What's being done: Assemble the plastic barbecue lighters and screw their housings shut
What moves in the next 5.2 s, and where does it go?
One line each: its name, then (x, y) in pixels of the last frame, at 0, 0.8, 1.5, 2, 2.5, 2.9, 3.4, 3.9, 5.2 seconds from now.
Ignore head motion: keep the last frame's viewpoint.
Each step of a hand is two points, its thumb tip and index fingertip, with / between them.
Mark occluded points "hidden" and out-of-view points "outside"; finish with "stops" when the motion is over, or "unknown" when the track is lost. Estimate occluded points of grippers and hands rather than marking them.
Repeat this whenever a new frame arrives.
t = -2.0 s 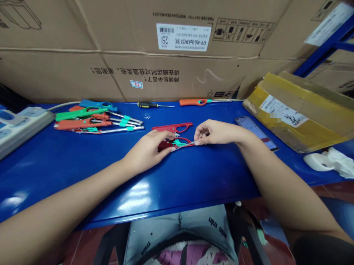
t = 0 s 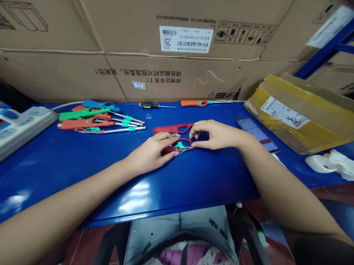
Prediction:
clear lighter gas tank: (175, 135) (175, 135) (175, 135) (175, 135) (175, 135) (175, 135) (175, 135) (173, 135) (165, 139)
left hand: (176, 151)/(182, 139) (177, 151)/(177, 153) (175, 149)/(174, 153) (175, 150)/(174, 153) (175, 150)/(175, 153) (174, 150)/(175, 152) (176, 148)/(175, 150) (171, 135)/(171, 136) (162, 139)/(163, 138)
right hand: (193, 145)/(192, 142) (192, 147)/(194, 149) (192, 148)/(192, 151) (192, 148)/(192, 148) (197, 140)/(199, 140) (199, 146)/(204, 146) (185, 147)/(185, 148) (183, 149)/(182, 151) (190, 150)/(189, 153)

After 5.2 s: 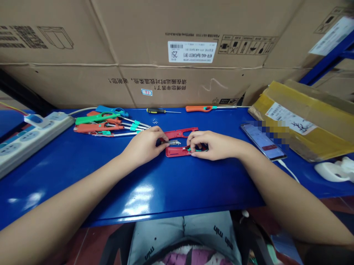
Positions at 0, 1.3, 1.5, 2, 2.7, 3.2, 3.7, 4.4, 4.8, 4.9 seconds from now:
clear lighter gas tank: (171, 143) (173, 149) (173, 152) (172, 151) (176, 154) (176, 155) (172, 151) (174, 151) (176, 154) (176, 154)
left hand: (168, 143)/(168, 142) (173, 152)/(176, 150) (174, 154)/(178, 152) (173, 154)/(178, 151) (174, 156)/(180, 153) (174, 155)/(180, 154) (171, 153)/(176, 151) (172, 153)/(179, 151) (173, 156)/(180, 155) (172, 156)/(180, 155)
right hand: (194, 154)/(194, 157) (186, 158)/(187, 158) (183, 152)/(183, 153) (183, 151)/(184, 155) (185, 153)/(184, 156) (185, 152)/(185, 156) (187, 157)/(186, 159) stops

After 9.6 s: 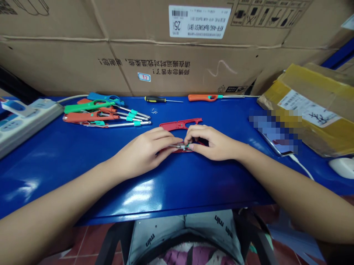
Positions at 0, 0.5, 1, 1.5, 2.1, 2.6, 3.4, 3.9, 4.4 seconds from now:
left hand: (176, 150)/(184, 144) (177, 151)/(188, 145) (178, 151)/(188, 148) (178, 154)/(182, 143) (171, 153)/(178, 147) (175, 148)/(179, 144) (177, 152)/(176, 147) (178, 149)/(177, 146) (177, 147)/(177, 144)
right hand: (189, 145)/(187, 148) (185, 142)/(190, 153) (186, 141)/(190, 149) (185, 144)/(188, 148) (187, 143)/(190, 149) (186, 145)/(190, 148) (188, 144)/(188, 145) (187, 146)/(187, 143) (198, 129)/(197, 127)

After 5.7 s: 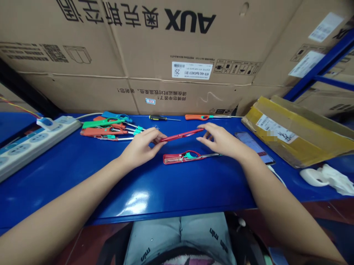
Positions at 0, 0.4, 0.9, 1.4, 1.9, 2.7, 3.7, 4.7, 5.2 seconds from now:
red lighter housing cover: (183, 135) (183, 148) (185, 152) (182, 155) (183, 156) (184, 157) (184, 157) (181, 151) (180, 152)
left hand: (165, 141)/(166, 141) (167, 148)/(171, 149) (168, 158)/(176, 148) (170, 161)/(173, 155) (170, 162)/(172, 156) (172, 164)/(175, 158) (173, 164)/(175, 157) (176, 158)/(176, 151) (177, 156)/(175, 154)
right hand: (198, 140)/(195, 133) (192, 148)/(188, 142) (191, 157)/(187, 150) (188, 161)/(185, 154) (188, 162)/(183, 154) (191, 163)/(187, 156) (191, 163)/(186, 156) (186, 155)/(180, 153) (184, 155)/(182, 153)

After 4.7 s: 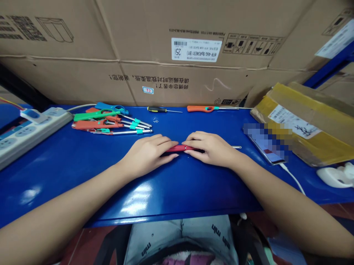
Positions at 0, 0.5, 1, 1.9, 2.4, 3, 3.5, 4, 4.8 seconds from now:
red lighter body with green trigger and metal nozzle: (183, 150) (182, 151) (183, 145) (183, 136) (183, 140) (184, 145) (183, 142) (185, 137) (188, 147)
red lighter housing cover: (182, 147) (181, 149) (182, 143) (182, 134) (182, 138) (184, 143) (182, 140) (184, 136) (187, 145)
left hand: (177, 155)/(177, 147) (178, 153)/(175, 150) (171, 148)/(168, 145) (171, 140)/(168, 137) (175, 146)/(176, 138) (174, 150)/(178, 143) (172, 142)/(172, 137) (174, 148)/(173, 134) (173, 145)/(173, 142)
right hand: (187, 152)/(181, 149) (185, 151)/(183, 149) (192, 145)/(195, 143) (195, 142)/(192, 133) (194, 141)/(186, 134) (190, 149)/(184, 144) (195, 147)/(190, 144) (200, 141)/(205, 144) (206, 146)/(204, 143)

